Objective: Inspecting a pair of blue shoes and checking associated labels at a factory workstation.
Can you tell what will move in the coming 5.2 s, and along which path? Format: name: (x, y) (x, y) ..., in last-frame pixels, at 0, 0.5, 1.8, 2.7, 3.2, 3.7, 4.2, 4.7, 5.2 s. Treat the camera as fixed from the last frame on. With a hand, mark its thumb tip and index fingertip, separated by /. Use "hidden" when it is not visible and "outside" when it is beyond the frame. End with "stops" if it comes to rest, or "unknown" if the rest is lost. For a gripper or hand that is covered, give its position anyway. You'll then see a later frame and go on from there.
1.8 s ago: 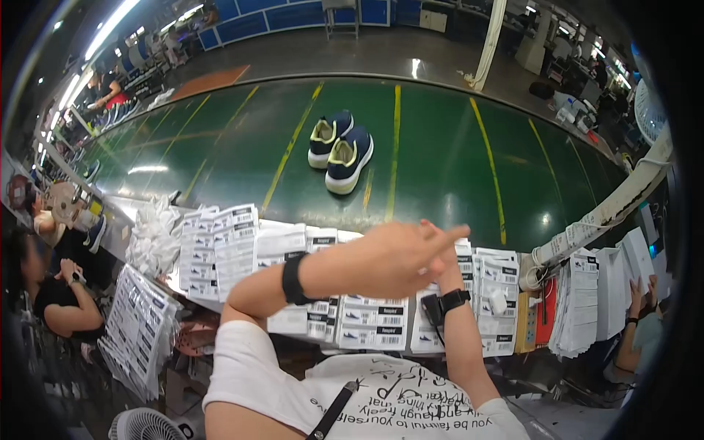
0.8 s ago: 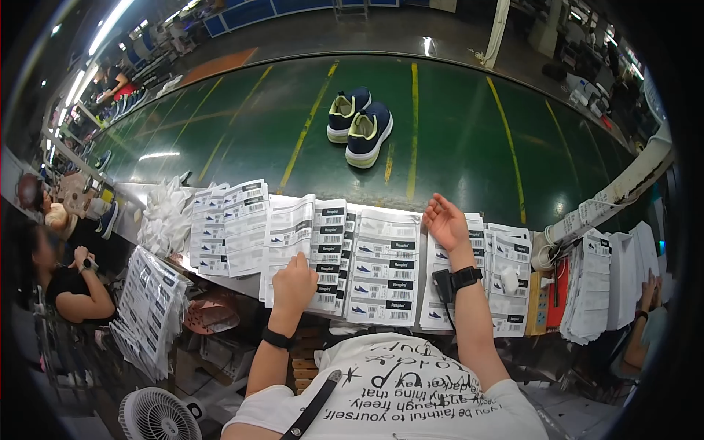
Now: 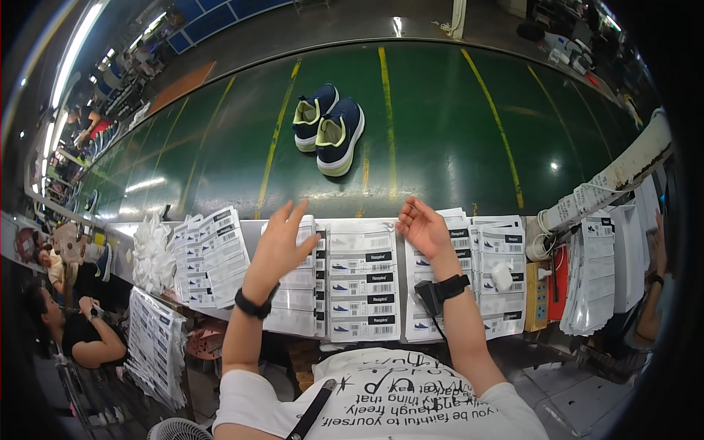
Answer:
navy sneaker with lime lining: (312, 114) (317, 110) (369, 272) (370, 291) (365, 300) (364, 297) (361, 283) (339, 321) (383, 304)
navy sneaker with lime lining: (340, 136) (344, 135) (414, 266) (417, 290) (418, 297) (421, 290) (417, 285) (424, 300) (491, 300)
left hand: (315, 240)/(302, 203) (335, 166)/(329, 143) (366, 303)/(371, 255) (357, 309)/(374, 263) (357, 304)/(373, 264) (355, 299)/(373, 258) (353, 314)/(342, 271) (344, 311)/(334, 264) (350, 310)/(361, 270)
right hand: (419, 203)/(409, 200) (414, 205)/(403, 203) (382, 322)/(375, 301) (429, 312)/(421, 272) (431, 309)/(426, 270) (429, 305)/(433, 267) (432, 318)/(443, 285) (461, 320)/(453, 302) (506, 336)/(514, 309)

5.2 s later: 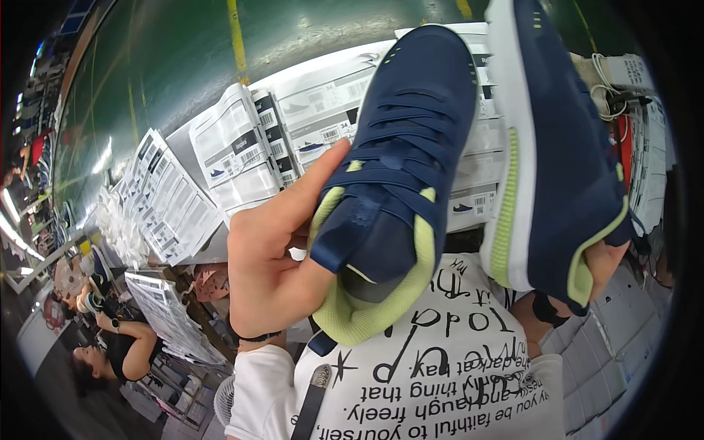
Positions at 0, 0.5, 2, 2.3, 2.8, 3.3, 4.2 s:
navy sneaker with lime lining: (394, 181) (417, 199) outside stops
navy sneaker with lime lining: (556, 165) (575, 157) outside stops
label sheet with four shoe labels: (324, 121) (324, 121) (324, 121) (324, 121) (327, 133) (315, 129) (332, 135)
partly peeled label sheet: hidden hidden hidden hidden hidden (353, 125) (441, 104)
left hand: (338, 232)/(336, 144) (336, 233)/(331, 149) (211, 102)/(206, 80) (301, 203)/(272, 176) (390, 181)/(350, 154) (337, 155)/(324, 156) (430, 194)/(428, 180)
right hand: (581, 229)/(588, 186) (595, 225)/(599, 209) (432, 31)/(424, 18) (458, 127)/(451, 111) (389, 162)/(387, 134) (367, 169)/(379, 116) (467, 149)/(500, 95)

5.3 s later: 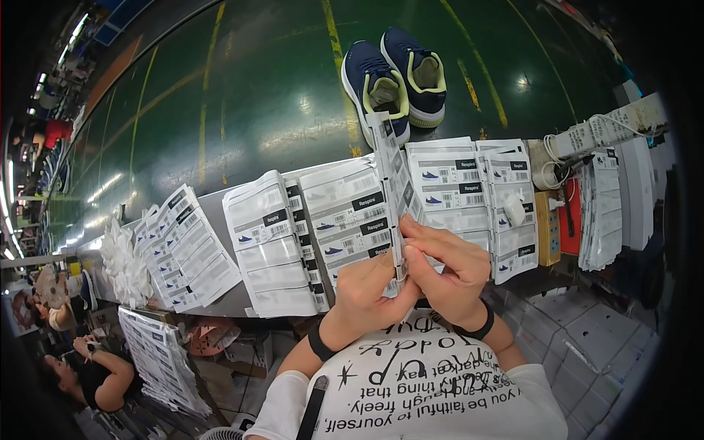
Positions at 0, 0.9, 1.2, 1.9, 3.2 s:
partly peeled label sheet: (396, 198) (364, 219) (373, 242) stops
single barcode shoe label: (400, 209) (376, 250) (457, 112) (438, 63) (461, 69)
left hand: (412, 271)/(412, 260) (333, 258)/(388, 251) (346, 438)/(361, 403) unknown
right hand: (407, 253)/(409, 239) (433, 232)/(454, 196) (485, 119)/(493, 116) (430, 89)/(454, 69) (378, 147)/(362, 147)

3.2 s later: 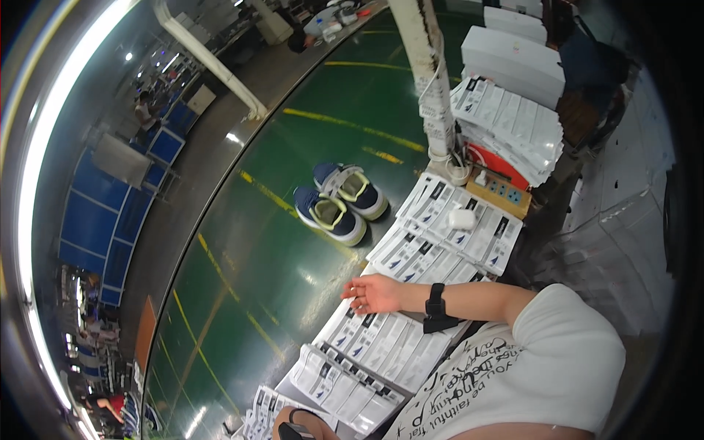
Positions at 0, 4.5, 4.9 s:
left hand: outside (371, 287)/(382, 279) (374, 297)/(381, 290)

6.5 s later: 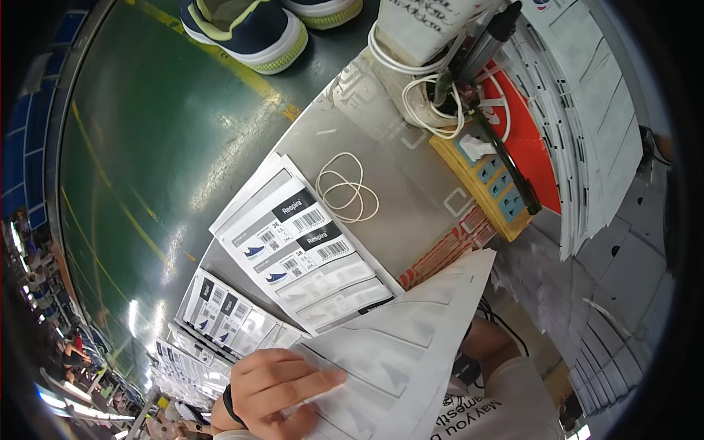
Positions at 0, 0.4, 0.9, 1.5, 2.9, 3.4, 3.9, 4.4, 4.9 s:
stack of shoe label sheets: (303, 251) (303, 251) (303, 251) (303, 251) (265, 339) (275, 328) (277, 297) stops
stack of shoe label sheets: (396, 352) (401, 351) (385, 211) (382, 196) (425, 210) (431, 202) (401, 185) stops
small white earbud case: (378, 257) (390, 257) (404, 256) (412, 225) (451, 226) (458, 219) (394, 215) (410, 209) (410, 209)
left hand: (310, 397)/(301, 404) (311, 400)/(291, 405) (327, 226)/(305, 195) (291, 221)/(244, 177) (202, 331)/(199, 339) (214, 303)/(209, 300) (253, 287)/(229, 246) unknown
right hand: (375, 334)/(371, 334) (384, 336)/(381, 333) (380, 273)/(402, 238) (388, 232)/(416, 192) (422, 260)/(430, 187) (427, 260)/(437, 180) (365, 255)/(376, 199) (396, 243)/(437, 188) (351, 283)/(368, 244)

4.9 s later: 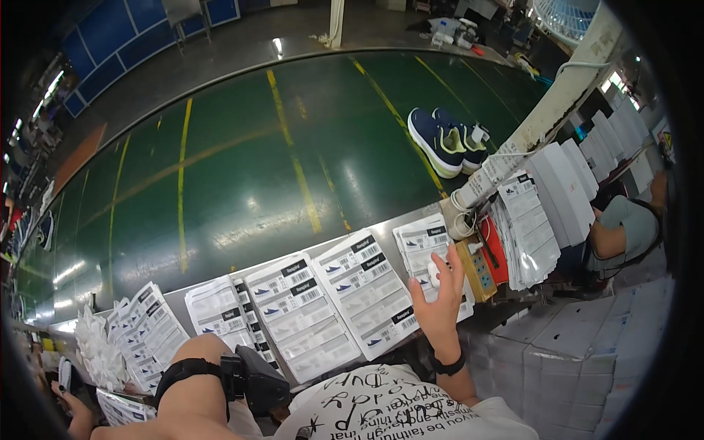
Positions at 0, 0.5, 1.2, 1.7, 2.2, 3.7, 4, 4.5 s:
right hand: (414, 282)/(435, 257) (377, 279)/(391, 250) (313, 260)/(300, 265) (321, 260)/(316, 271) (322, 262)/(298, 286) (323, 275)/(303, 284) (323, 281)/(305, 292) (318, 288)/(302, 298)

